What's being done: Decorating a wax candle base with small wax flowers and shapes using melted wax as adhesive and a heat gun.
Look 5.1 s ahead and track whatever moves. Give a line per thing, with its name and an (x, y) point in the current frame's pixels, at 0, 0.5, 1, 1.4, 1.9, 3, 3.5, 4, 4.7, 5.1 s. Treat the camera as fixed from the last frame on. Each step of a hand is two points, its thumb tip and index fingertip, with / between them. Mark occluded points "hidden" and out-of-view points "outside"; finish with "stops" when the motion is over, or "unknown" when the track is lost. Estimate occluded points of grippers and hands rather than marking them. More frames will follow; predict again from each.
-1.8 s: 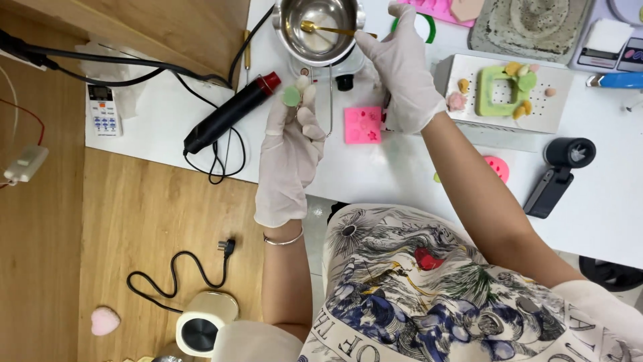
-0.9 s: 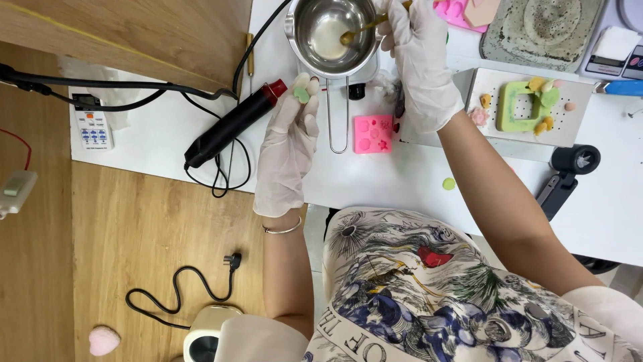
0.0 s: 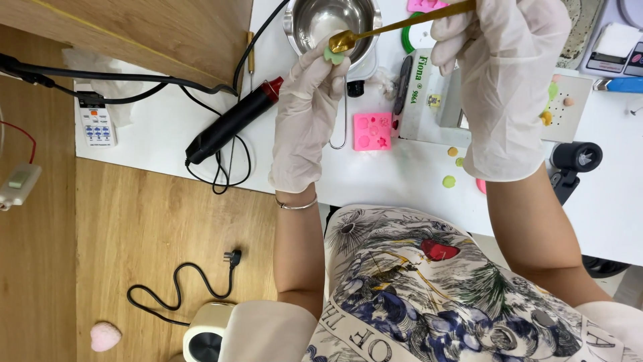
long gold spoon: (414, 20) (466, 29) (478, 21) (454, 12) (398, 9) stops
small pink wax flower with green base: (334, 54) (347, 48) (350, 44) (333, 38) (364, 32) (474, 56) (454, 61) (446, 64) (454, 64) (454, 64)
left hand: (323, 62)/(326, 42) (337, 57)/(334, 29) (338, 52)/(334, 27) (322, 45)/(325, 19) (355, 36)/(361, 7) (477, 62)/(479, 47) (460, 67)/(459, 47) (451, 67)/(450, 55) (463, 83)/(447, 38) (460, 82)/(462, 41)
right hand: outside/(464, 5) (538, 27)/(493, 39) (554, 26)/(519, 31) outside/(479, 15) (413, 44)/(430, 13) outside outside outside outside outside

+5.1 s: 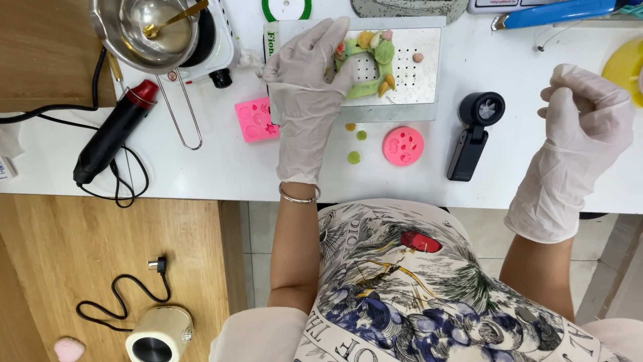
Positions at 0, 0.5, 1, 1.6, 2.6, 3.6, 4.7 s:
left hand: (354, 66)/(339, 21) (350, 58)/(340, 31) (351, 58)/(339, 29) (353, 60)/(338, 14) (343, 51)/(342, 32) (342, 60)/(331, 16) (342, 52)/(339, 28)
right hand: (561, 89)/(569, 78) (560, 89)/(564, 79) (563, 88)/(567, 77) (562, 91)/(562, 79) (554, 92)/(558, 83) (548, 94)/(554, 84) (547, 95)/(553, 85)

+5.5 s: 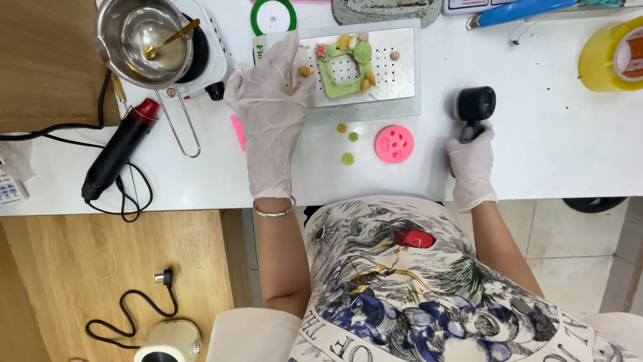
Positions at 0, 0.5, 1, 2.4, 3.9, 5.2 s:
long gold spoon: (173, 37) (173, 37) (173, 37) (173, 37) (173, 37) (239, 77)
steel melting pot with wire handle: (146, 41) (146, 41) (146, 41) (146, 41) (146, 41) (216, 74)
black handheld mini fan: (472, 123) (493, 91) (484, 75) (517, 96) (487, 118) (480, 139)
left hand: (316, 80)/(291, 34) (275, 129)/(258, 103) (304, 116)/(295, 90) (342, 45)/(340, 30) (284, 98)/(247, 67) (284, 143)/(301, 164)
right hand: (451, 141)/(479, 122) (481, 114)/(477, 90) (484, 99)/(458, 59) (509, 113)/(502, 84) (470, 130)/(498, 110) (258, 71)/(254, 66)

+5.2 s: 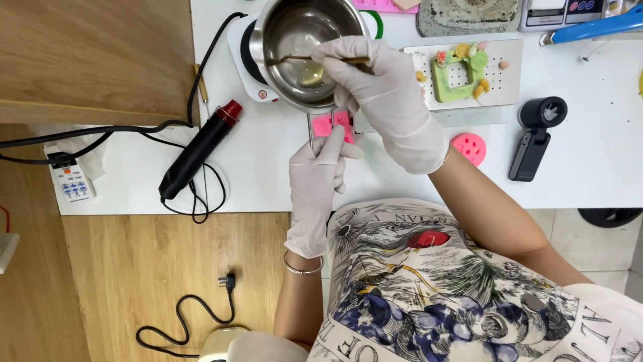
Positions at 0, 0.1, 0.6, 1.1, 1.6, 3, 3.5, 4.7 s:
long gold spoon: (321, 59) (351, 53) (404, 48) (457, 58) (526, 88) stops
steel melting pot with wire handle: (309, 52) (318, 52) (334, 50) (324, 45) (294, 34) (295, 45) stops
left hand: (338, 132)/(353, 153) (343, 132)/(356, 155) (349, 132)/(360, 157) (337, 128)/(351, 153) (303, 109)/(319, 133) stops
right hand: (330, 58)/(325, 53) (355, 57)/(347, 53) (427, 32)/(410, 39) (500, 42)/(472, 54) (563, 88)/(540, 90) (560, 89)/(538, 95) (554, 86)/(533, 90) (538, 87)/(526, 92)

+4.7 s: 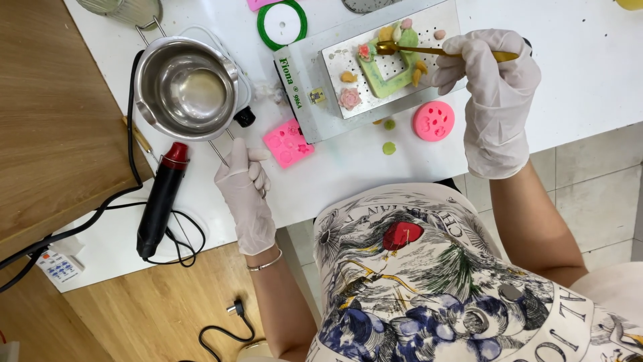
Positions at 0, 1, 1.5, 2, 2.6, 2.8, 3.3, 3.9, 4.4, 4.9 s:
long gold spoon: (446, 51) (428, 134) (374, 186) (392, 179) (332, 168) (260, 144) (211, 117) (187, 107) stops
steel melting pot with wire handle: (187, 89) (185, 96) (198, 87) (187, 88) (163, 96) stops
black handheld mini fan: (526, 45) (526, 45) (526, 45) (526, 45) (526, 45) (526, 45) (526, 45) (526, 45) (533, 81) (481, 23)
left hand: (238, 140)/(261, 157) (242, 141)/(256, 141) (246, 150)/(250, 145) (242, 158)/(232, 150) (233, 175)/(216, 166) (235, 177)/(229, 162) (235, 184)/(219, 170) (304, 164)/(292, 149) (307, 163)/(301, 151) (295, 163)/(284, 150)
right hand: (471, 42)/(461, 51) (494, 110)/(464, 134) (410, 175)/(397, 183) (443, 163)/(413, 180) (360, 171)/(350, 180) (270, 166)/(266, 158) (208, 123)/(214, 123) (493, 88)/(524, 63) (529, 79)/(484, 75) (479, 29)/(495, 2)

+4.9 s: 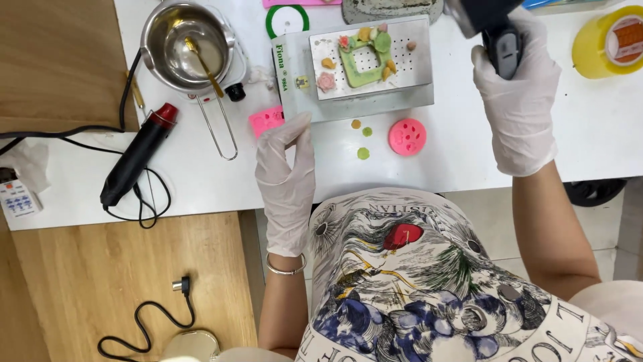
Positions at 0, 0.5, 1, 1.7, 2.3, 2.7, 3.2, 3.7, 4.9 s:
black handheld mini fan: (494, 25) (448, 52) (391, 111) (425, 29) (403, 10) (403, 11) (421, 59) (394, 109) (405, 97)
left hand: (307, 135)/(301, 119) (317, 133)/(314, 121) (322, 129)/(316, 112) (354, 111)/(312, 62) (358, 113)/(319, 61) (356, 113)/(321, 62) (358, 116)/(322, 64) (348, 118)/(324, 67) (352, 116)/(315, 69)
right hand: (479, 54)/(494, 36) (440, 82)/(474, 59) (384, 133)/(414, 107) (426, 65)/(445, 34) (415, 50)/(421, 4) (414, 52)/(415, 3) (417, 92)/(436, 56) (404, 129)/(418, 92) (399, 121)/(420, 89)

